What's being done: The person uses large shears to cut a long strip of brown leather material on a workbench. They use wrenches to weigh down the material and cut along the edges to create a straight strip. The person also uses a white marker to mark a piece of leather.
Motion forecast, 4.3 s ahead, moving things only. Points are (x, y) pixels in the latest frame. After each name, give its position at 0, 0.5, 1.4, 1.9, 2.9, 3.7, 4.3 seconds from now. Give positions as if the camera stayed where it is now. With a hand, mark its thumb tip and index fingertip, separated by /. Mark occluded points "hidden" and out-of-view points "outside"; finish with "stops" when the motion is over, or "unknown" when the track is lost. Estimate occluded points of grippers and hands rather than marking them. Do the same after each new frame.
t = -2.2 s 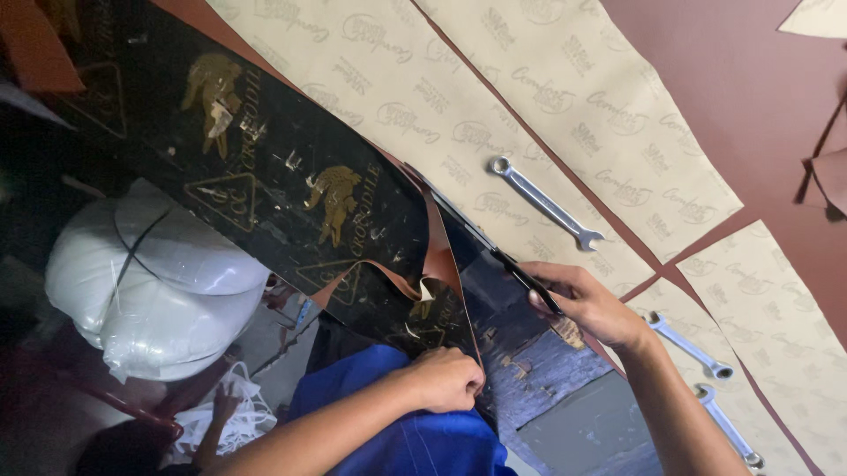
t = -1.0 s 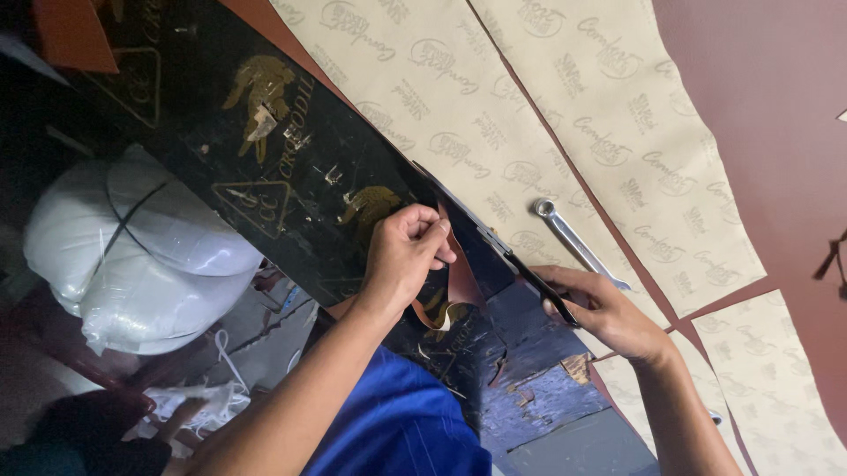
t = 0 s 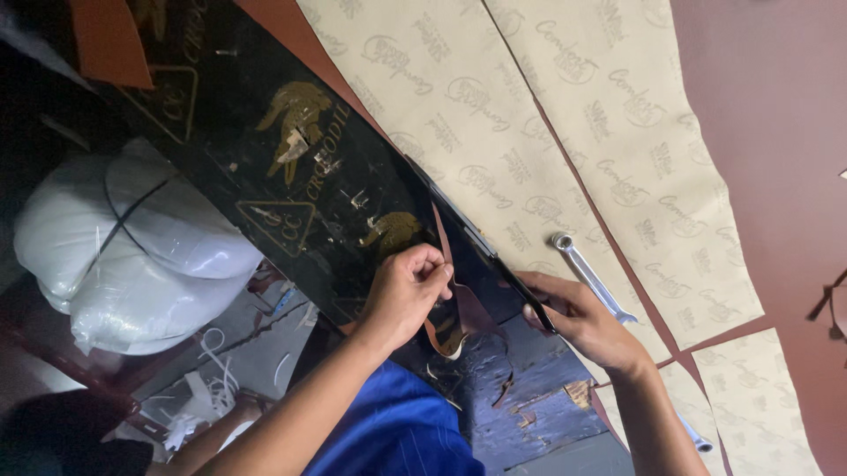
large black-handled shears: (490, 254) (484, 242) (440, 225) (404, 212) (410, 209) (386, 183) (367, 165)
thin brown leather offcut with wide ends: (441, 235) (437, 230) (389, 215) (347, 210) (361, 186) (358, 184) (344, 184)
left hand: (451, 268)/(448, 276) (448, 280)/(441, 288) (392, 308)/(385, 314) (339, 315)/(332, 321) (315, 97)/(278, 54) (317, 100)/(282, 56) (313, 101)/(274, 59)
right hand: (527, 309)/(512, 280) (516, 297)/(505, 268) (472, 289)/(461, 261) (431, 279)/(421, 253) (432, 273)/(419, 253) (397, 251)/(388, 231) (375, 226)/(370, 209)

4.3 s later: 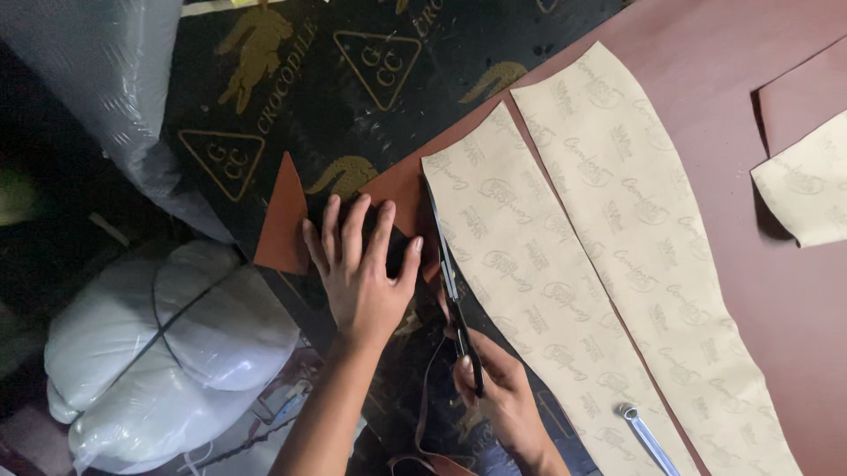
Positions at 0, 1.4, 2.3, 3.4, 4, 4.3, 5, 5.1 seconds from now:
large black-handled shears: (450, 291) (537, 393) (562, 449) outside (720, 451) (719, 446) (713, 436) (712, 437)
thin brown leather offcut with wide ends: (441, 317) (402, 325) hidden hidden hidden hidden hidden hidden
small triangular brown leather scrap: (283, 222) (319, 233) hidden hidden hidden hidden hidden hidden
left hand: (418, 241)/(391, 207) (334, 258)/(324, 268) (460, 466)/(486, 440) (668, 446)/(698, 420) (652, 430)/(685, 403) (649, 432)/(682, 405) (657, 437)/(676, 409) (655, 436)/(674, 407)
right hand: (461, 354)/(447, 329) (557, 466)/(544, 431) outside outside outside outside/(733, 474) outside/(731, 465) outside/(729, 470)

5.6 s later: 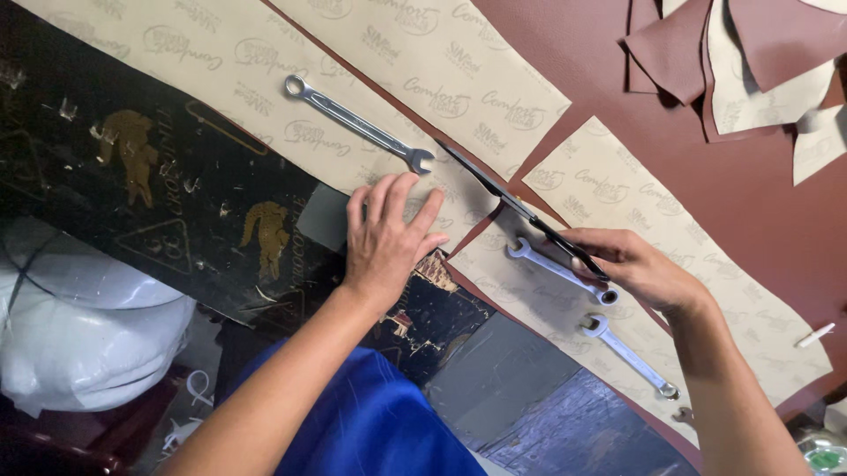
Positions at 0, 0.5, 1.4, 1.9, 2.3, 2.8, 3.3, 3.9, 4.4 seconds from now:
large black-handled shears: (525, 213) (530, 209) (494, 192) (520, 200) (498, 189) (476, 188) (449, 179) (430, 168) (409, 145)
left hand: (446, 241)/(438, 193) (467, 252)/(455, 202) (468, 265)/(456, 216) (434, 236)/(440, 205) (379, 204)/(318, 131) (383, 213)/(322, 140) (382, 227)/(320, 158) (387, 238)/(329, 163) (379, 231)/(329, 164)
right hand: (573, 267)/(551, 242) (573, 264)/(560, 242) (537, 245)/(517, 223) (570, 244)/(546, 223) (541, 237)/(520, 219) (517, 237)/(499, 220) (495, 226)/(475, 208) (473, 213)/(458, 203) (462, 192)/(449, 179)

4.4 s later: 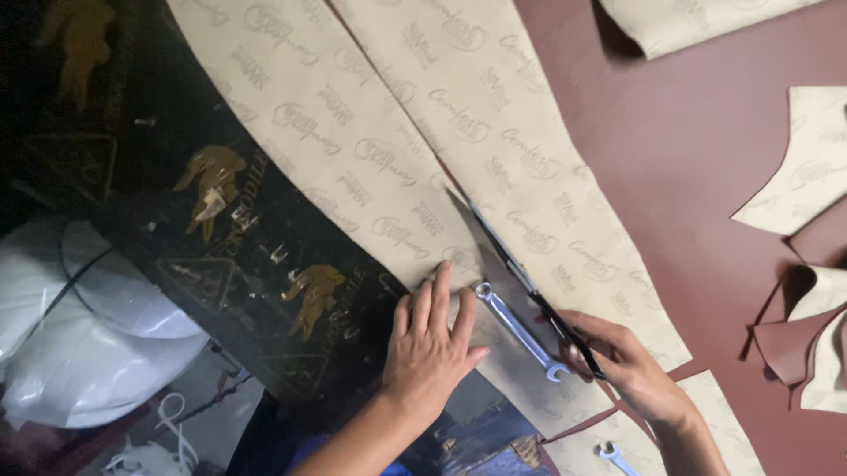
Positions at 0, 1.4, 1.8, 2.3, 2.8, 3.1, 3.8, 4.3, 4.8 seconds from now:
large black-handled shears: (527, 284) (523, 297) (519, 289) (508, 282) (506, 279) (497, 264) (489, 245) (476, 234) (482, 231)
left hand: (486, 354)/(466, 288) (433, 222)/(411, 165) (436, 225)/(411, 168) (439, 228)/(410, 165) (440, 228)/(412, 166) (438, 230)/(409, 168) (432, 227)/(404, 167) (430, 228)/(399, 168) (388, 154)/(364, 105)
right hand: (572, 350)/(552, 323) (552, 357)/(537, 331) (548, 349)/(533, 323) (533, 338)/(519, 313) (534, 337)/(517, 313) (521, 326)/(506, 304) (514, 310)/(502, 291) (506, 296)/(491, 273) (510, 287)/(492, 269)

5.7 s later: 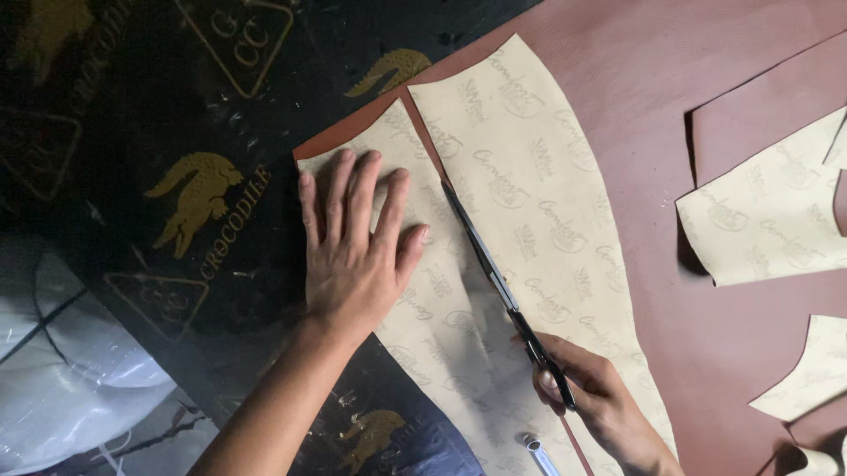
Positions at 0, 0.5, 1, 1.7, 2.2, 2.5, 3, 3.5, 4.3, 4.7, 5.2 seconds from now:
large black-handled shears: (510, 301) (499, 278) (490, 256) (466, 212) (537, 283) (557, 381) (533, 381) (480, 360) (325, 361) (346, 371) (324, 353)
long cream-backed brown leather strip: (470, 370) (470, 370) (470, 370) (470, 370) (470, 370) (470, 370) (470, 370) (470, 370) (481, 330) (459, 335) (469, 325)
left hand: (425, 229)/(399, 171) (423, 224)/(400, 167) (423, 222)/(396, 161) (418, 217)/(391, 161) (418, 219)/(387, 164) (418, 209)/(378, 151) (346, 307)/(319, 266) (252, 265)/(243, 236) (297, 190)/(285, 143) (247, 181)/(244, 169) (244, 189)/(228, 178)
right hand: (543, 374)/(521, 344) (526, 349)/(505, 321) (523, 332)/(497, 303) (498, 286)/(475, 260) (559, 361)/(528, 327) (567, 429)/(542, 396) (536, 438)/(523, 408) (477, 422)/(465, 391) (289, 438)/(293, 398) (309, 445)/(307, 406) (288, 426)/(275, 429)

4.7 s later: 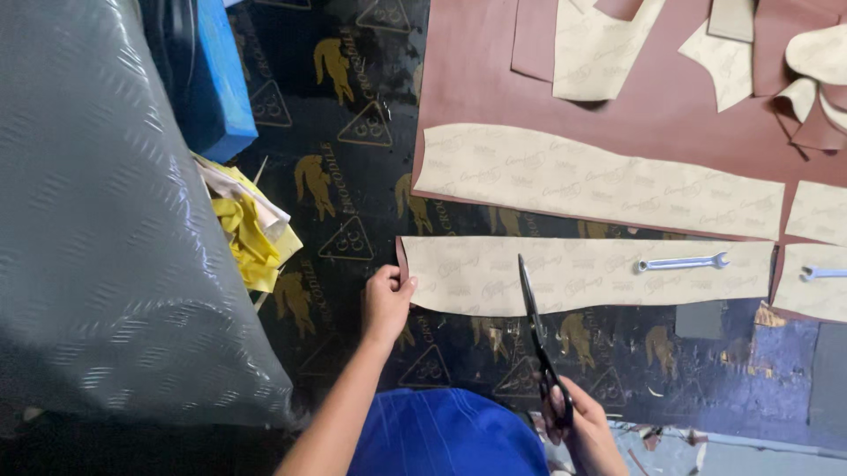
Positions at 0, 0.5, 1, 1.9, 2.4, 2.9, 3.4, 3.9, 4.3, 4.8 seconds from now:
large black-handled shears: (539, 340) (518, 337) (471, 362) (398, 355) (419, 344) (419, 342) (416, 337) (419, 336) (423, 334) (421, 317)
long cream-backed brown leather strip: (580, 272) (579, 262) (586, 243) (571, 253) (587, 249) (581, 248) (582, 247) (577, 249) (576, 252) (571, 254)
left hand: (415, 281)/(409, 278) (417, 285)/(406, 287) (408, 280)/(410, 285) (393, 287)/(392, 294) (421, 283)/(422, 291) (418, 283)/(419, 290) (419, 281)/(421, 287) (412, 281)/(413, 287) (406, 283)/(407, 289) (397, 281)/(397, 287)
right hand: (555, 390)/(536, 378) (535, 385)/(530, 399) (502, 419)/(486, 405) (395, 412)/(385, 417) (413, 398)/(399, 403) (411, 395)/(398, 397) (405, 390)/(395, 393) (417, 389)/(407, 392) (425, 382)/(412, 377) (428, 363)/(415, 354)

